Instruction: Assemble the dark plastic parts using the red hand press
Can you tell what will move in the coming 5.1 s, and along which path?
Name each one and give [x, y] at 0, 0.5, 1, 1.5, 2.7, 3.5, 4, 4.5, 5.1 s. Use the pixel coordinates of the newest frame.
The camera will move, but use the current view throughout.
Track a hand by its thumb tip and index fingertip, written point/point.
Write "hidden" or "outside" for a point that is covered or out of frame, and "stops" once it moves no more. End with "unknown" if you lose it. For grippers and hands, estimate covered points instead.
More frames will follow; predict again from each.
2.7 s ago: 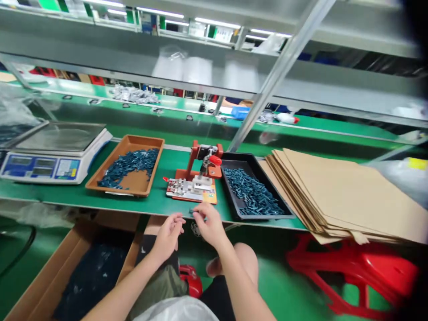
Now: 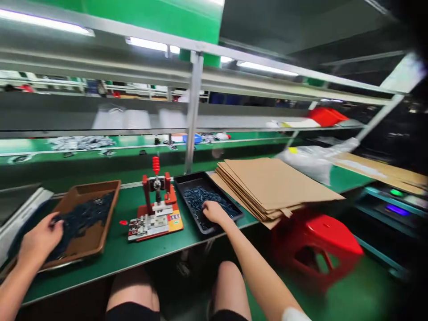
red ribbed press lever: [156, 165] [156, 165] [156, 165] [156, 165] [156, 165] [156, 165] [156, 165] [156, 165] [159, 173]
small red-tipped clamp lever: [124, 223] [124, 223] [124, 223] [124, 223] [124, 223] [124, 223] [135, 208] hidden hidden
flat dark plastic part: hidden [104, 232] [143, 235] [143, 232] hidden [157, 224] hidden hidden hidden
thin dark plastic part: hidden [204, 201] [202, 205] [181, 215] [173, 221] [163, 222] hidden hidden hidden
right hand: [202, 208]/[200, 209] [204, 200]/[203, 203] [203, 203]/[203, 202] [184, 215]/[180, 215] [174, 224]/[173, 223] [163, 220]/[159, 215] [162, 219]/[159, 214] [166, 216]/[162, 211] [167, 218]/[163, 214]

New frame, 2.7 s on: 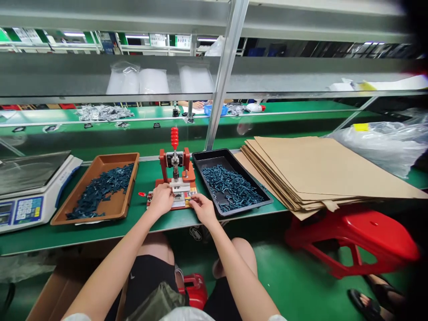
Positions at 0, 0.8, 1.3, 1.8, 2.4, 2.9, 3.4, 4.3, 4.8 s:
red ribbed press lever: [175, 137] [175, 137] [175, 137] [175, 137] [176, 148] [176, 133] [173, 142] stops
small red-tipped clamp lever: [142, 194] [142, 194] [153, 182] hidden hidden hidden [156, 198] [139, 199] [139, 199]
flat dark plastic part: hidden [174, 198] hidden hidden hidden hidden hidden [166, 230] [93, 287]
thin dark plastic part: [190, 198] [180, 197] hidden hidden hidden hidden hidden hidden hidden
left hand: [172, 193]/[174, 194] [175, 201]/[175, 196] [148, 177]/[150, 178] unknown
right hand: [191, 200]/[190, 199] [179, 195]/[176, 190] [179, 194]/[176, 189] [183, 192]/[179, 187] [184, 193]/[180, 189] [185, 193]/[179, 188] [183, 190]/[176, 187] [167, 237]/[161, 236] [225, 204]/[221, 203]

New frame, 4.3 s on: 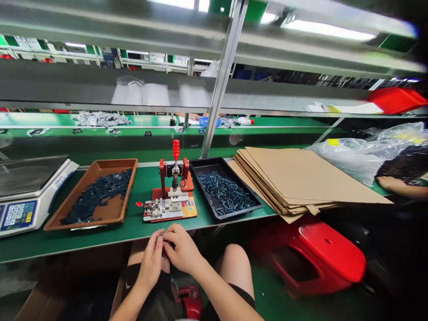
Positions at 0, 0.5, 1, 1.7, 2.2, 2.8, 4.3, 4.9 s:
flat dark plastic part: [164, 235] [79, 305] hidden hidden hidden hidden hidden hidden
flat dark plastic part: hidden hidden hidden [106, 194] [167, 200] [172, 206] hidden hidden
left hand: [158, 238]/[160, 231] [83, 304]/[83, 305] [106, 207]/[106, 205] [113, 194]/[114, 193] [169, 203]/[170, 205] [172, 206]/[172, 204] [163, 168]/[157, 155] [184, 147]/[185, 143]
right hand: [166, 242]/[159, 241] [219, 209]/[216, 209] [214, 197]/[210, 197] [191, 209]/[186, 208] [192, 205]/[188, 200] [186, 204]/[182, 203] [179, 204]/[176, 201] [182, 204]/[177, 202]

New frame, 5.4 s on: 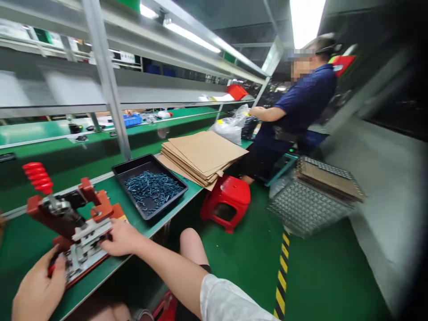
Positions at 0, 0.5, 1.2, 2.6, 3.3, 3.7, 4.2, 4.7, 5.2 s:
small red-tipped clamp lever: hidden [16, 290] [2, 300] [2, 300] [2, 300] [2, 300] [2, 300] [2, 300] hidden
flat dark plastic part: hidden hidden hidden [33, 279] [91, 243] [95, 243] [92, 247] [94, 249] hidden
thin dark plastic part: hidden hidden hidden [111, 239] [121, 231] [113, 235] [104, 241] [103, 243] hidden
right hand: [103, 244]/[97, 241] [110, 237]/[99, 236] [145, 203]/[142, 197] [113, 243]/[112, 248] [122, 232]/[121, 230] [116, 233]/[113, 235] [104, 241]/[97, 242] [104, 240]/[93, 241] [108, 236]/[102, 233]

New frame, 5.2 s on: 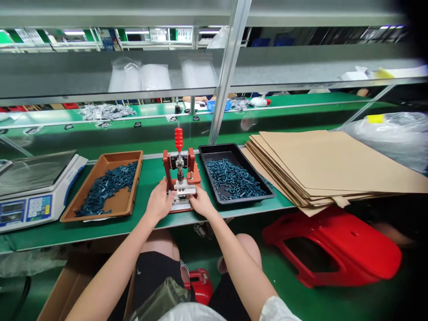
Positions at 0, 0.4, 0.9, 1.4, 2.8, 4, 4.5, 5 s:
red ribbed press lever: [179, 139] [178, 139] [186, 181] [180, 157] [184, 163] [183, 164] [185, 157] [186, 151]
left hand: [176, 192]/[171, 179] [184, 149]/[173, 129] [194, 174]/[192, 166] [187, 156]/[189, 156] [189, 165]/[192, 161] [189, 168]/[185, 157] unknown

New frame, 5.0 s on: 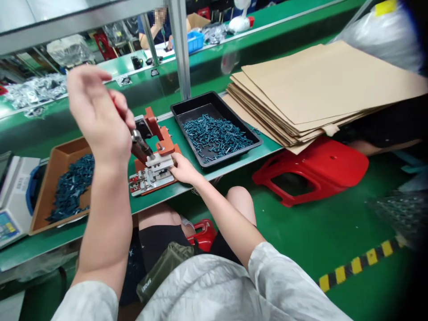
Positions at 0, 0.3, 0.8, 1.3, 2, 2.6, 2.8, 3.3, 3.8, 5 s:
red ribbed press lever: [120, 113] [108, 102] stops
small red-tipped clamp lever: hidden hidden [126, 180] [122, 186] stops
thin dark plastic part: hidden hidden hidden hidden hidden hidden hidden [197, 139] [171, 166] [174, 167]
left hand: [95, 73]/[116, 81] [105, 131]/[89, 115] [113, 178]/[127, 173] [124, 181]/[126, 177] [122, 251]/[130, 246] [84, 203]/[86, 199] [88, 193]/[89, 190] [94, 187]/[97, 184] [82, 190]/[86, 181] [92, 151]/[94, 148]
right hand: [170, 167]/[164, 161] [168, 172]/[161, 173] [163, 172]/[157, 165] [167, 169]/[163, 167] [171, 201]/[161, 198] [203, 146]/[198, 148] [204, 141]/[198, 142] [195, 134]/[195, 139] [167, 168]/[171, 168] [177, 167]/[171, 167]

